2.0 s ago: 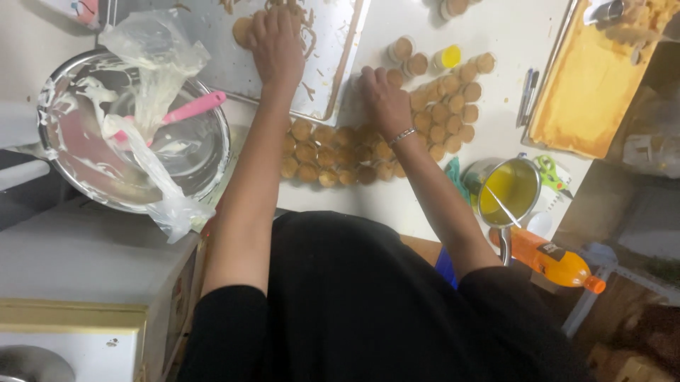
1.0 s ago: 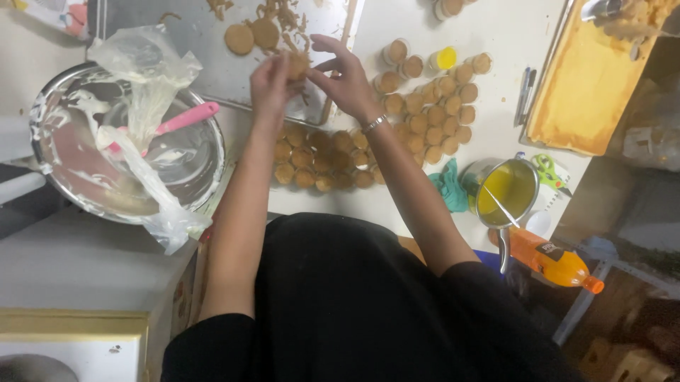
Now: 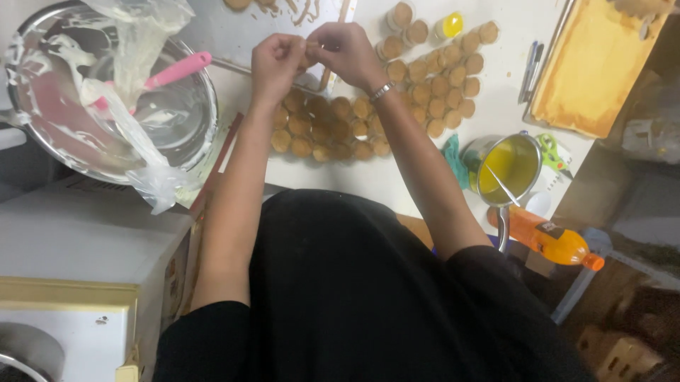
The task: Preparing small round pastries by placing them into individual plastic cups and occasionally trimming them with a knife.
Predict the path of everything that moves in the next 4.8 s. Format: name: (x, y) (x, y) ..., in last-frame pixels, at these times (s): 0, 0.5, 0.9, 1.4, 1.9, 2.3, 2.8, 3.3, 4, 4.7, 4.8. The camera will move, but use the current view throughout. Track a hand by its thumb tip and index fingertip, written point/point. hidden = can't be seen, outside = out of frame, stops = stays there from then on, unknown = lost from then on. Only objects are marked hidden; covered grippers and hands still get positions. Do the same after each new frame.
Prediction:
small round brown pastry: (309, 50) (316, 54) (300, 56) (291, 56) (288, 56) (289, 55) (339, 99) (345, 117) hidden hidden hidden
left hand: (302, 41)/(303, 42) (311, 41)/(313, 41) (297, 37)/(298, 40) (286, 34)/(287, 33) (284, 36)/(285, 36) (285, 36)/(285, 36) (334, 94)/(331, 82) (345, 114)/(342, 113) (320, 94)/(319, 96) (313, 89)/(311, 90) (313, 88)/(312, 90)
right hand: (310, 48)/(312, 45) (322, 53)/(321, 46) (363, 99)/(360, 93) (364, 134)/(363, 129) (360, 133)/(361, 126) (363, 135)/(364, 131) (347, 108)/(349, 92) (345, 119)/(345, 114) (344, 129)/(348, 126) (342, 137)/(343, 133) (341, 138)/(343, 136)

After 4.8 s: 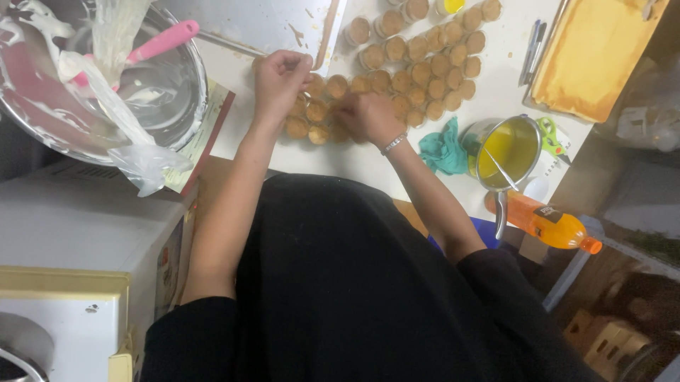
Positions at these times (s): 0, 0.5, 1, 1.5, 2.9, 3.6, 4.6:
left hand: (309, 59)/(308, 61) (294, 56)/(291, 56) (307, 81)/(304, 75) (390, 80)/(385, 74) outside (298, 12)/outside outside
right hand: (338, 115)/(341, 112) (350, 120)/(351, 116) (352, 139)/(354, 135) (380, 156)/(382, 155) (385, 110)/(384, 106) (309, 15)/outside (292, 26)/(287, 18)

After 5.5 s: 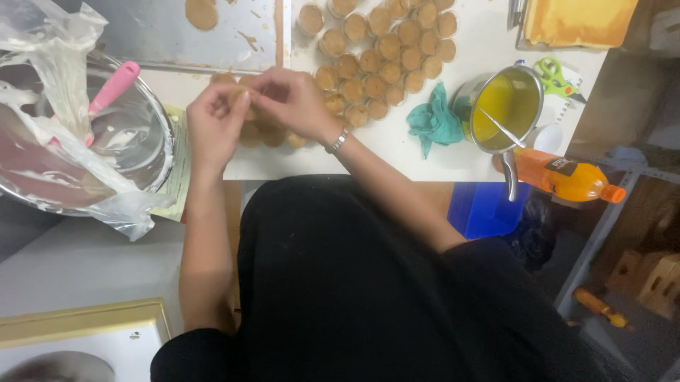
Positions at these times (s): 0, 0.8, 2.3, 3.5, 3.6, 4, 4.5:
round brown pastry disc: (237, 99) (283, 185) (356, 149) (297, 81) (292, 71) (276, 5) outside
left hand: (244, 96)/(243, 93) (285, 179)/(284, 175) (357, 153)/(353, 145) (298, 81)/(293, 70) (296, 70)/(292, 60) (268, 0)/outside outside
right hand: (251, 95)/(253, 89) (289, 181)/(288, 172) (398, 143)/(399, 138) outside outside outside outside

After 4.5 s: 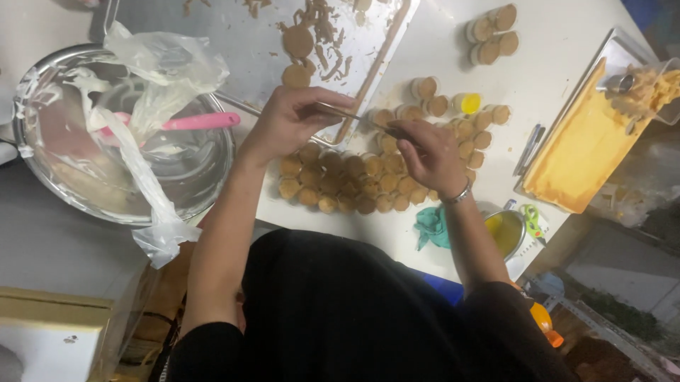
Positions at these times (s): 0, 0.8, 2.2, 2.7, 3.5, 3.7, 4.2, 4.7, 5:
round brown pastry disc: (331, 110) (338, 110) (329, 72) (323, 61) (328, 67) (324, 64) (328, 64) (328, 69) (311, 70)
black-handled knife: (367, 121) (367, 121) (349, 83) (342, 93) (334, 88) (331, 90) (330, 87) (323, 91) (305, 92)
left hand: (337, 117)/(348, 102) (334, 114)/(353, 102) (325, 65)/(328, 61) (313, 54)/(318, 51) (322, 60)/(327, 57) (316, 55)/(323, 52) (313, 61)/(330, 61) (314, 64)/(325, 71) (269, 53)/(303, 45)
right hand: (399, 138)/(391, 124) (402, 135)/(394, 120) (370, 126)/(356, 128) (359, 130)/(344, 133) (350, 125)/(334, 127) (349, 130)/(333, 132) (344, 118)/(328, 122) (336, 124)/(323, 127) (323, 121)/(316, 133)

